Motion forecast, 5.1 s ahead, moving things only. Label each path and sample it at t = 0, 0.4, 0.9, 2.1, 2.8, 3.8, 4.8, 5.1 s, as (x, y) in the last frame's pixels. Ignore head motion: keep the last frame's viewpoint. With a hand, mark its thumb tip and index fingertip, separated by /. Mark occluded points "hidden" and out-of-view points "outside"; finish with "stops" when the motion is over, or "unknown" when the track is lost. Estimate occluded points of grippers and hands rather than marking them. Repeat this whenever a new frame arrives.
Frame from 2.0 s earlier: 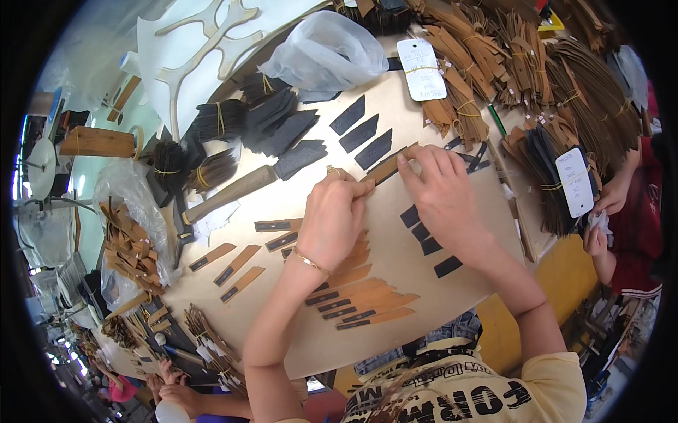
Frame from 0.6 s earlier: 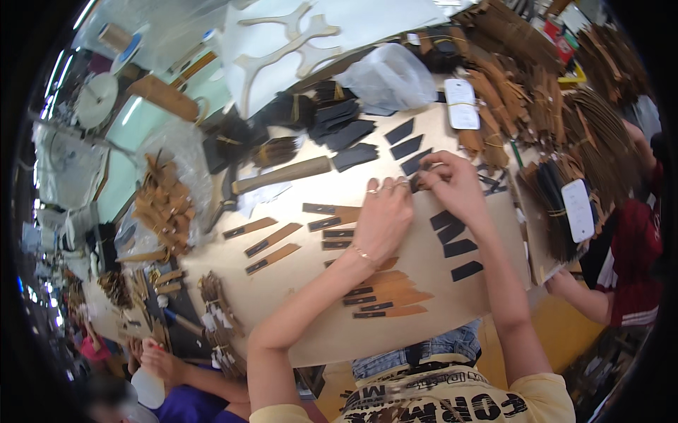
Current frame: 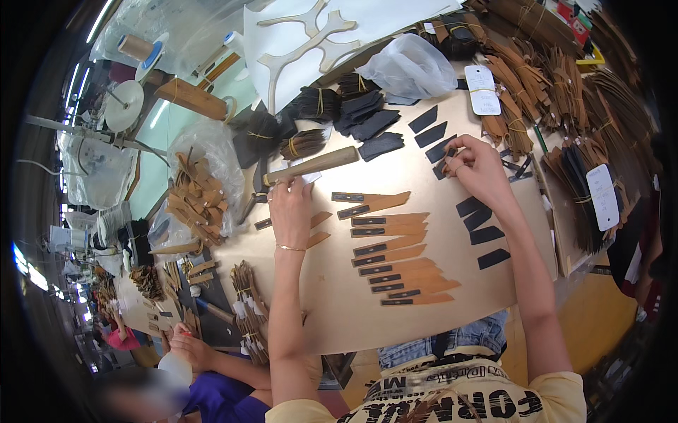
small white paper slip: hidden (330, 183) (433, 178) hidden hidden hidden hidden hidden
left hand: (309, 184)/(301, 178) (326, 191)/(329, 181) (411, 178)/(429, 168) (438, 196)/(454, 168) (445, 201)/(450, 170) (447, 199)/(453, 172) (448, 200)/(452, 171) (450, 195)/(454, 169)
right hand: (451, 161)/(449, 152) (449, 163)/(447, 153) (448, 159)/(445, 153) (471, 160)/(476, 144) (460, 170)/(463, 166) (466, 175)/(468, 171) (471, 161)/(474, 158) (477, 172)/(466, 156)

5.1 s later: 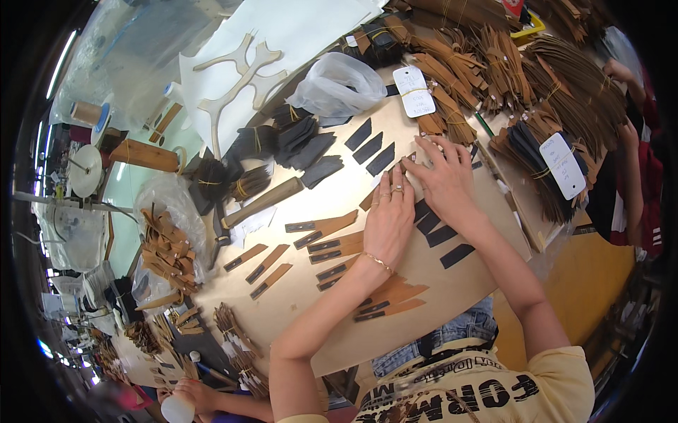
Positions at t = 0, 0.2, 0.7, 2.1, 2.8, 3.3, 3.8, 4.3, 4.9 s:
tan leather strip: (394, 171) (392, 169) (390, 179) (281, 349) hidden hidden hidden hidden hidden
tan leather strip with black patch: (271, 280) (271, 280) (271, 280) (271, 280) (273, 271) (317, 264) (411, 218) (403, 196) (400, 196)
black angled backing piece: (380, 160) (380, 160) (380, 160) (380, 160) (380, 160) (394, 178) (397, 191) stops
left hand: (402, 202)/(401, 175) (397, 200)/(402, 172) (369, 194)/(356, 169) (276, 358)/(273, 356) (269, 277)/(266, 272) (306, 272)/(313, 266) (398, 227)/(400, 221) (380, 216)/(379, 213) (376, 225)/(385, 210)
right hand: (424, 173)/(410, 161) (425, 172)/(411, 159) (400, 183)/(400, 170) (377, 271)/(363, 243) (485, 204)/(486, 187) (394, 211)/(394, 182) (420, 212)/(414, 192) (412, 191)/(407, 166) (409, 192)/(408, 165)

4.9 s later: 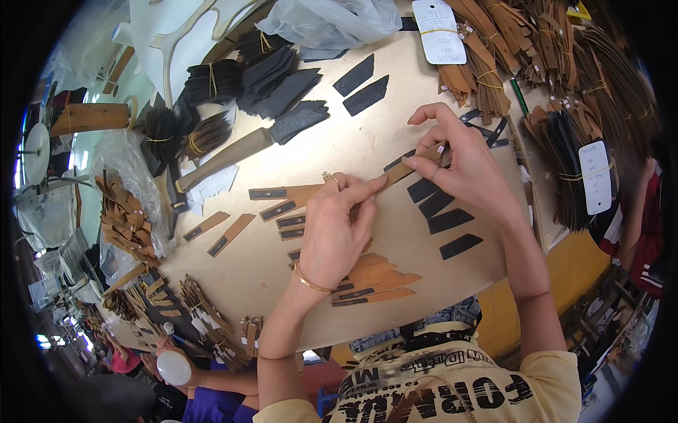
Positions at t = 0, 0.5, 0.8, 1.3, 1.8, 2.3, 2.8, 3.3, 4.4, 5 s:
left hand: (366, 197)/(380, 177) (364, 194)/(380, 174) (365, 192)/(380, 172) (365, 204)/(383, 172) (363, 210)/(378, 175) (366, 207)/(382, 172) (365, 208)/(383, 173) (366, 206)/(380, 171) (389, 167)/(384, 163) (392, 166)/(389, 162)
right hand: (415, 160)/(418, 124) (414, 160)/(421, 125) (415, 159)/(422, 125) (414, 159)/(424, 128) (413, 160)/(424, 129) (432, 154)/(440, 125) (432, 150)/(444, 125) (441, 169)/(432, 146) (407, 147)/(408, 136) (408, 137)/(413, 113)

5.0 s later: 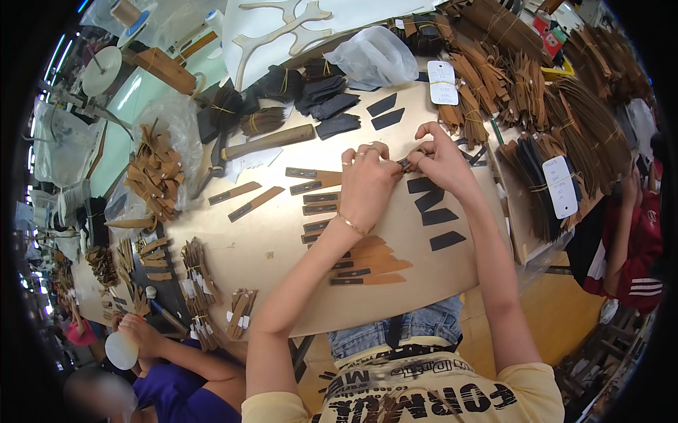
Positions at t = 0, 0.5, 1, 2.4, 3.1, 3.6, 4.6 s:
tan leather strip with black patch: (407, 165) (410, 162) (418, 161) (408, 158) (407, 153) (398, 169) (412, 213)
black angled backing piece: (405, 165) (406, 164) (407, 165) (410, 153) (410, 146) (407, 169) (397, 229)
small white paper slip: hidden hidden hidden (393, 172) (389, 172) (336, 147) (340, 141)
left hand: (398, 175)/(396, 172) (380, 179)/(386, 176) (350, 166)/(344, 159) (375, 174)/(386, 167) (365, 186)/(376, 178) (330, 156)/(334, 150) (398, 228)/(391, 202)
right hand: (412, 156)/(418, 141) (412, 153)/(422, 137) (419, 148)/(426, 135) (406, 158)/(414, 142) (399, 165)/(406, 144) (379, 198)/(395, 176) (420, 216)/(428, 204)

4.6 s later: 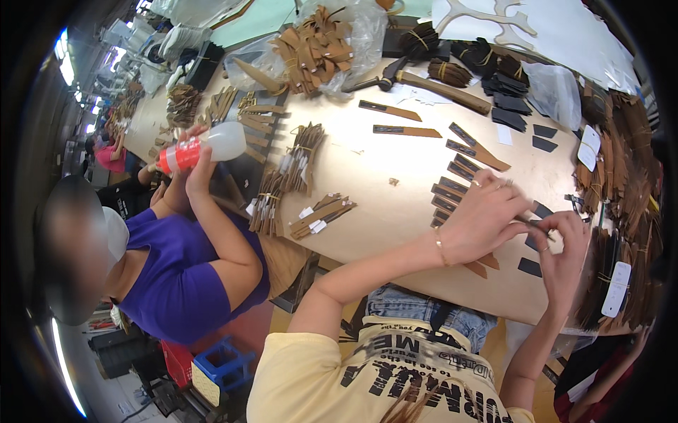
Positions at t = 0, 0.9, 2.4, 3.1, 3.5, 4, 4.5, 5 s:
tan leather strip with black patch: (407, 131) (410, 131) (538, 196) (538, 165) stops
left hand: (520, 229)/(528, 205) (386, 135)/(385, 122) (519, 188)/(520, 183) (514, 164)/(516, 162) (512, 165)/(521, 164) (509, 166)/(522, 164) stops
right hand: (533, 234)/(545, 227) (543, 309)/(560, 299) (538, 204)/(537, 191) (541, 173)/(552, 156) (540, 173)/(554, 155) (540, 173)/(554, 156) (553, 169)/(566, 156) (552, 169)/(566, 159)

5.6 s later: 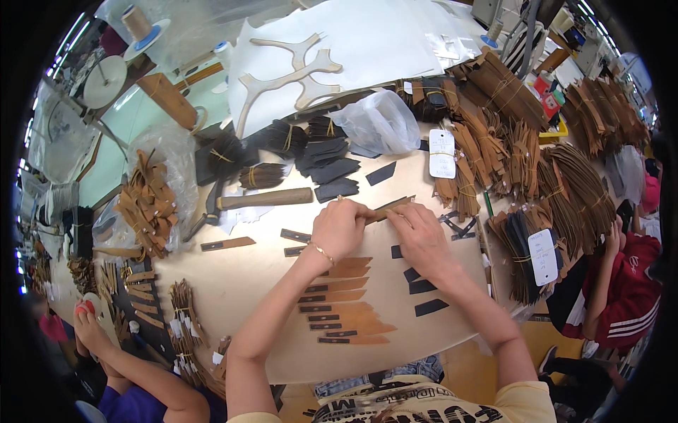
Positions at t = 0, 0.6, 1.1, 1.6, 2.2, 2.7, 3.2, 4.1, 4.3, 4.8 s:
tan leather strip with black patch: (388, 209) (387, 205) (392, 205) (390, 205) (392, 202) (376, 203) (378, 209) (363, 286) (308, 334) hidden
black angled backing piece: (390, 204) (389, 202) (383, 210) (382, 209) (387, 205) (374, 200) hidden hidden hidden hidden
left hand: (361, 218)/(365, 213) (376, 217)/(372, 213) (363, 212)/(359, 208) (344, 216)/(342, 213) (370, 223)/(371, 221) (374, 223)/(374, 219) (310, 237)/(319, 220) (351, 307)/(336, 285) (295, 339)/(295, 335) (215, 268)/(209, 254)
right hand: (395, 228)/(391, 212) (387, 203)/(388, 197) (390, 199)/(389, 193) (387, 199)/(387, 192) (391, 195)/(397, 182) (387, 211)/(387, 190) (370, 224)/(368, 205) (386, 282)/(388, 275) (323, 333)/(318, 320) (409, 292)/(412, 279)

